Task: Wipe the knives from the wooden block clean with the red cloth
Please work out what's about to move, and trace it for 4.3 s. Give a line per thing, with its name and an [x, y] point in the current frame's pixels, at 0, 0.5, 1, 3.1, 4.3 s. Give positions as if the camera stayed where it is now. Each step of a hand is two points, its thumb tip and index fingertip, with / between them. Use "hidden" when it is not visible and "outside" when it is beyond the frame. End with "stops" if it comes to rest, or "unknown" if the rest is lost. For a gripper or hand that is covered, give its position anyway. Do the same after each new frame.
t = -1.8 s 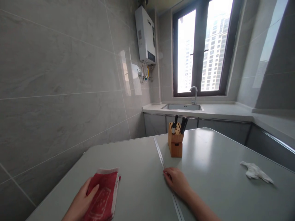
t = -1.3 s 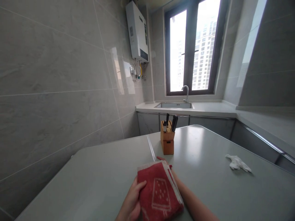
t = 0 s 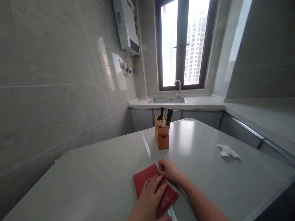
red patterned cloth: [155, 189] [156, 180] [155, 182] [156, 179] [159, 179]
left hand: [167, 216]/[168, 184] [155, 197]/[159, 181] [148, 180]/[151, 181] [153, 185]/[153, 168] [155, 185]/[158, 187]
right hand: [160, 170]/[162, 171] [160, 159]/[161, 163] [158, 178]/[155, 171] [155, 164]/[152, 163] [157, 157]/[155, 163]

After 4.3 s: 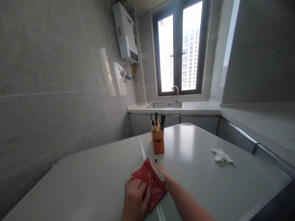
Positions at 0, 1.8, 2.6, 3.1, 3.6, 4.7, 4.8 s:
red patterned cloth: [151, 183] [151, 182] [150, 182] [151, 178] [150, 176] [148, 179] [148, 179]
knife with black and steel handle: [153, 127] [122, 130] [125, 164] [125, 165] [137, 170] [142, 174] [143, 173]
left hand: [147, 188]/[149, 191] [101, 134]/[99, 135] [120, 185]/[123, 175] [125, 184]/[125, 178] [131, 193]/[132, 188] [132, 194]/[136, 186] [132, 195]/[137, 186]

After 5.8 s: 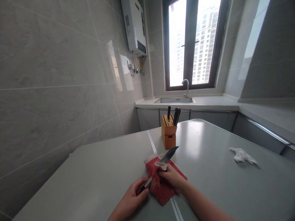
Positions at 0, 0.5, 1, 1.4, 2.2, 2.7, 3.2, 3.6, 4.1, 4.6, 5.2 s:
red patterned cloth: [162, 180] [163, 180] [162, 178] [162, 177] [162, 173] [162, 173] [162, 174] [163, 173] [163, 173] [165, 169] [165, 169]
knife with black and steel handle: [159, 168] [159, 169] [158, 169] [155, 171] [154, 171] [155, 171] [154, 172] [153, 170] stops
left hand: [149, 189]/[152, 181] [149, 184]/[152, 185] [147, 182]/[151, 178] [147, 182]/[151, 179] [145, 180]/[145, 183] [148, 185]/[146, 188] [148, 183]/[148, 184] [145, 180]/[146, 181] [145, 180]/[145, 184] [144, 179]/[144, 181] [144, 178]/[144, 181]

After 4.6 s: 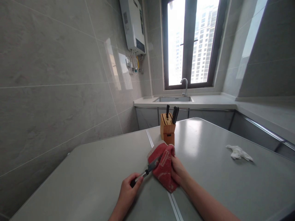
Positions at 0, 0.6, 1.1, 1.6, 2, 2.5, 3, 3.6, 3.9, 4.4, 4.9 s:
left hand: [143, 176]/[143, 179] [142, 176]/[143, 179] [143, 176]/[143, 181] [142, 176]/[144, 180] [142, 176]/[143, 180] [142, 176]/[142, 182] [142, 176]/[142, 185] [140, 175]/[140, 187] [140, 175]/[140, 187] [139, 174]/[140, 184] [139, 174]/[140, 183]
right hand: [166, 152]/[166, 154] [168, 150]/[167, 152] [162, 157]/[161, 155] [162, 155]/[161, 155] [163, 155]/[162, 155] [164, 154]/[162, 154] [165, 153]/[164, 153] [165, 152]/[164, 153] [167, 152]/[165, 152] [168, 151]/[167, 151] [169, 150]/[168, 151]

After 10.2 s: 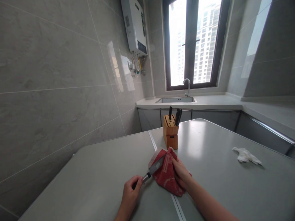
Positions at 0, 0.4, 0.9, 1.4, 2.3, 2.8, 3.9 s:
red patterned cloth: [166, 172] [166, 173] [166, 177] [166, 183] [167, 183] [165, 177] [171, 171]
left hand: [143, 177]/[143, 186] [143, 177]/[143, 187] [146, 180]/[148, 181] [149, 184]/[149, 184] [149, 182]/[152, 182] [144, 178]/[146, 177] [140, 175]/[140, 179]
right hand: [169, 155]/[167, 155] [168, 156]/[167, 155] [165, 159]/[163, 159] [159, 172]/[158, 166] [158, 171]/[158, 168] [164, 161]/[163, 160] [174, 151]/[174, 151]

